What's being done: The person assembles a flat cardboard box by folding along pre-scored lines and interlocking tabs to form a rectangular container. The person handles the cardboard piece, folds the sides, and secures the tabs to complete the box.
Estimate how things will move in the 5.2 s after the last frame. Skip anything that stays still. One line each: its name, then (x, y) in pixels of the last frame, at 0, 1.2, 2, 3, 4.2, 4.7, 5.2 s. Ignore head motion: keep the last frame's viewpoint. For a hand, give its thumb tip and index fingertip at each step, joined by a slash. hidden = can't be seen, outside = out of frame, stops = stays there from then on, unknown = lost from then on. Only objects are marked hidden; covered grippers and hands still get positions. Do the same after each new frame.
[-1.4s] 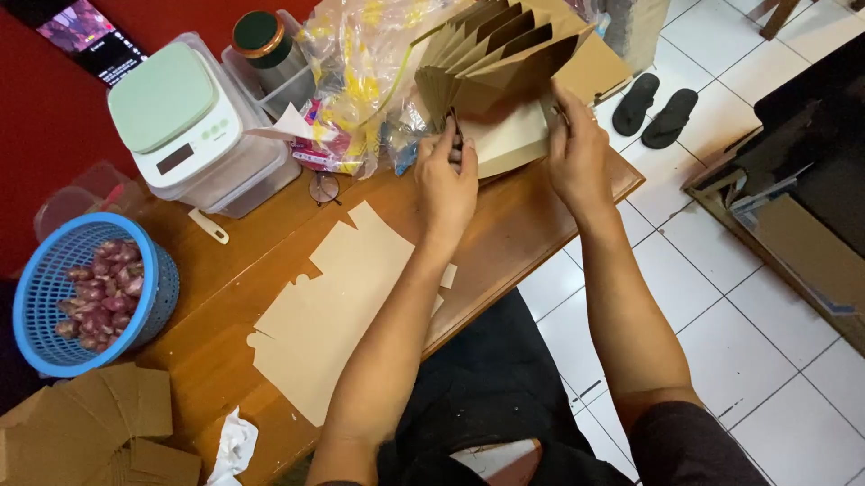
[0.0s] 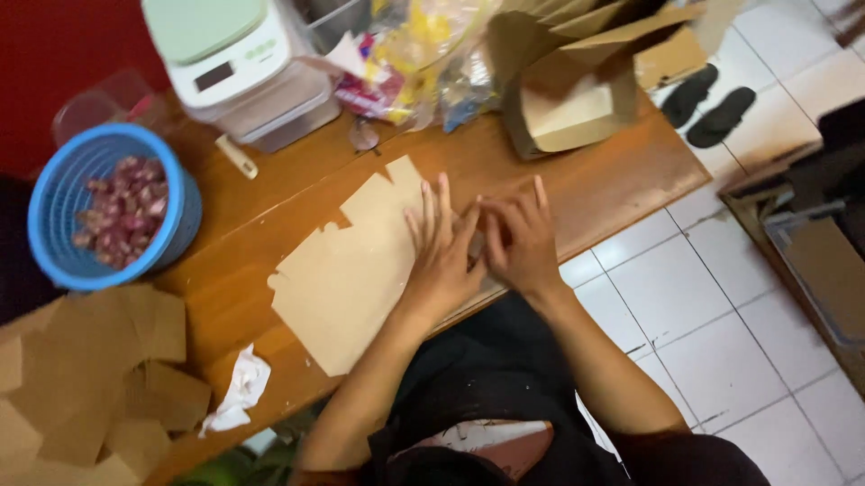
left hand: (482, 262)/(479, 199) (361, 358)/(341, 325) (342, 352)/(348, 342) (356, 353)/(341, 336) (364, 339)/(351, 321) (357, 337)/(349, 327) (349, 313)/(333, 317)
right hand: (487, 216)/(481, 202) (396, 344)/(378, 315) (368, 337)/(366, 332) (383, 343)/(362, 321) (368, 317)/(358, 259) (360, 309)/(348, 266) (320, 246)/(309, 226)

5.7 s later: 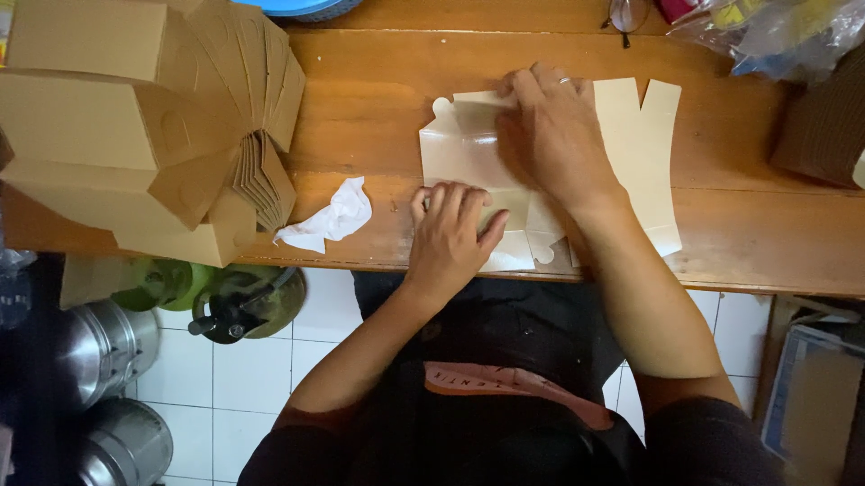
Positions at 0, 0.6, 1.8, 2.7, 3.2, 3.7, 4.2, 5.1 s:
left hand: (503, 211)/(484, 205) (506, 212)/(476, 189) (505, 203)/(486, 151) (477, 193)/(437, 121) (469, 190)/(432, 147) (459, 197)/(432, 138) (456, 187)/(425, 137) (462, 279)/(458, 235)
right hand: (512, 117)/(505, 95) (503, 160)/(495, 146) (506, 160)/(504, 143) (458, 153)/(462, 127) (458, 145)/(458, 144) (448, 175)/(458, 168) (453, 178)/(462, 154) (476, 227)/(494, 202)

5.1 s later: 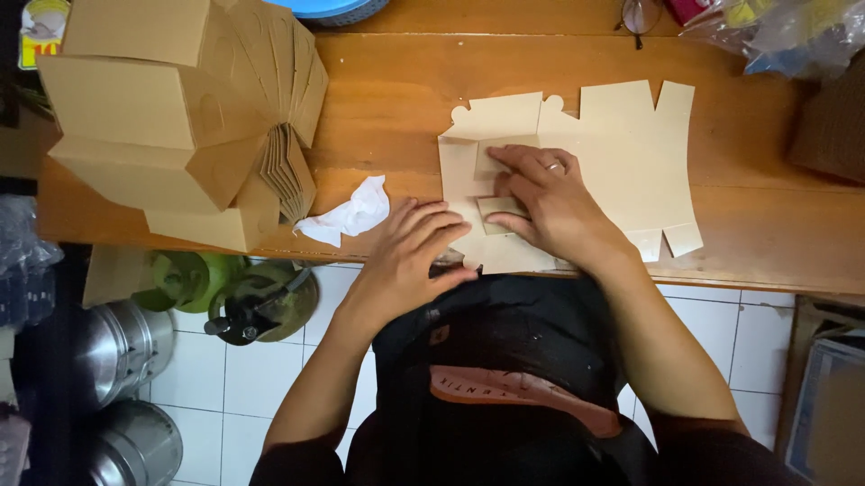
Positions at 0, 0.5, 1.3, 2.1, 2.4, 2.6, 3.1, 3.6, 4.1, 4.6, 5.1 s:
left hand: (474, 272)/(471, 228) (462, 239)/(471, 231) (472, 228)/(445, 227) (480, 219)/(435, 210) (459, 221)/(427, 214) (443, 220)/(421, 219) (443, 227)/(456, 201) (511, 207)/(528, 199) (508, 219)/(520, 215) (508, 236)/(528, 217) (507, 241)/(522, 218)
right hand: (489, 221)/(506, 197) (490, 209)/(511, 197) (477, 209)/(508, 194) (480, 205)/(507, 193) (478, 209)/(503, 195) (477, 209)/(503, 196) (558, 210)/(558, 172) (535, 257)/(544, 222) (534, 219)/(545, 221) (538, 223)/(577, 184) (569, 228)/(580, 187)

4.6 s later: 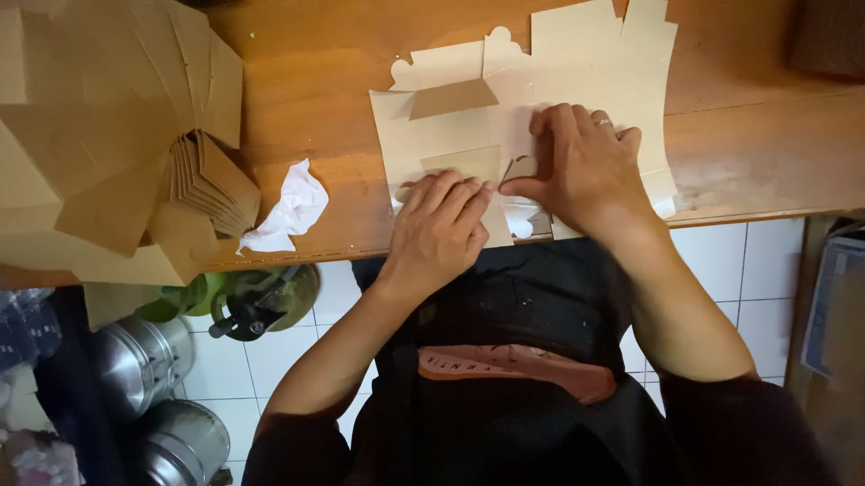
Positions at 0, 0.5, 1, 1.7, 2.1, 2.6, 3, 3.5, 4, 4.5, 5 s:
die-cut cardboard box blank: (520, 124) (520, 124) (513, 160) (513, 153) (514, 159) (519, 161) (519, 162) (516, 161) (515, 166) (519, 169) (523, 166)
left hand: (473, 213)/(492, 188) (474, 217)/(486, 189) (451, 177)/(472, 126) (466, 180)/(470, 143) (472, 169)/(473, 112) (471, 172)/(490, 114) (472, 167)/(492, 119) (471, 165)/(488, 118) (472, 164)/(490, 116) (481, 155)/(499, 115) (506, 151)/(534, 105)
right hand: (507, 188)/(545, 137) (541, 191)/(548, 140) (502, 154)/(498, 116) (492, 103)/(493, 100) (488, 141)/(488, 120) (529, 124)/(533, 115) (550, 122)/(569, 61) (562, 117)/(568, 53) (571, 100)/(573, 93) (551, 151)/(541, 126) (555, 152)/(548, 111)

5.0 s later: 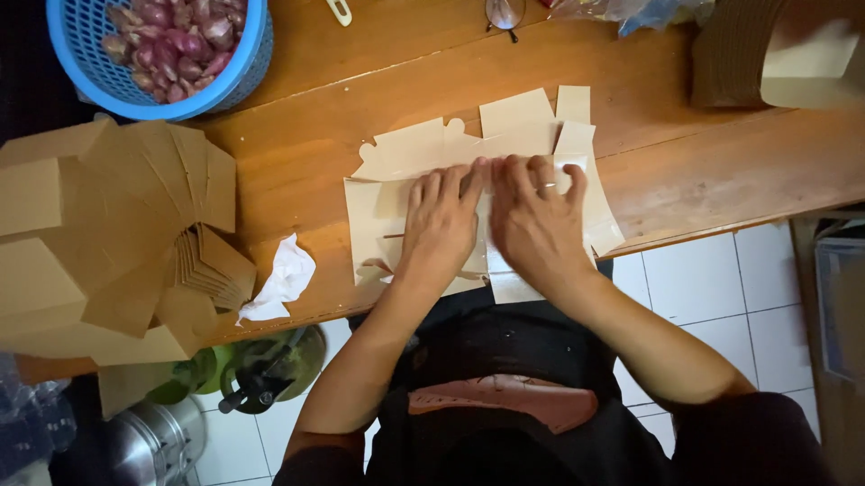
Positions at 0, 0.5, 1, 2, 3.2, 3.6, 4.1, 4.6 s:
die-cut cardboard box blank: (484, 216) (484, 225) (480, 222) (469, 191) (472, 195) (472, 192) (473, 182) (469, 178)
left hand: (468, 205)/(484, 165) (463, 213)/(487, 181) (510, 301)/(507, 265) (495, 248)/(490, 243) (515, 269)/(500, 239) (539, 280)/(519, 238) (544, 271)/(527, 241) (525, 266)/(522, 246)
right hand: (507, 201)/(497, 168) (539, 191)/(547, 162) (535, 185)/(541, 150) (528, 247)/(535, 220) (575, 267)/(566, 230) (552, 243)/(554, 235) (550, 247)/(560, 248) (554, 251)/(585, 199)

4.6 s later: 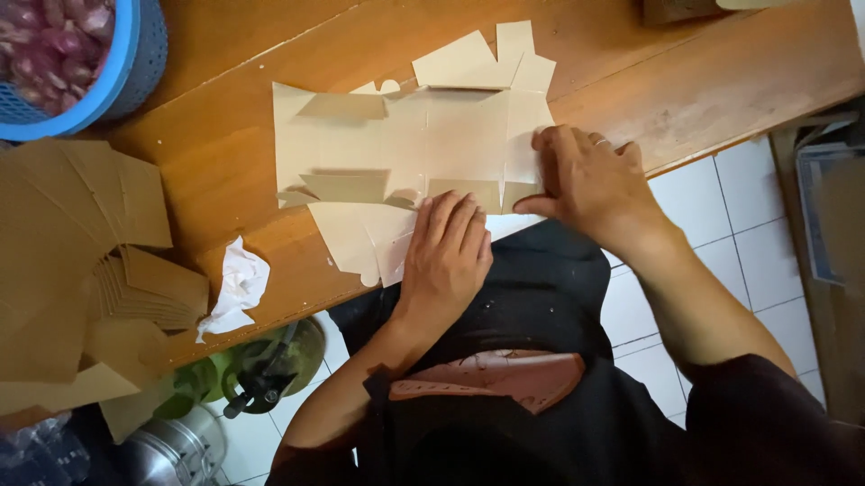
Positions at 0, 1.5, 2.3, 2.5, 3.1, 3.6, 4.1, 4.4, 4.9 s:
die-cut cardboard box blank: (416, 146) (415, 153) (412, 167) (414, 142) (405, 134) (396, 150) (397, 142) (405, 147) (400, 136)
left hand: (490, 231)/(484, 210) (497, 244)/(507, 215) (480, 254)/(482, 214) (446, 256)/(454, 250) (382, 237)/(386, 227) (393, 248)/(380, 243) (399, 247)/(393, 221) (403, 243)/(400, 230) (445, 237)/(441, 199)
right hand: (520, 210)/(544, 149) (502, 130)/(515, 110) (504, 105)/(504, 101) (520, 118)/(522, 95) (506, 205)/(469, 188) (490, 232)/(475, 190) (488, 206)/(480, 193) (476, 215)/(475, 206) (450, 184)/(430, 135)

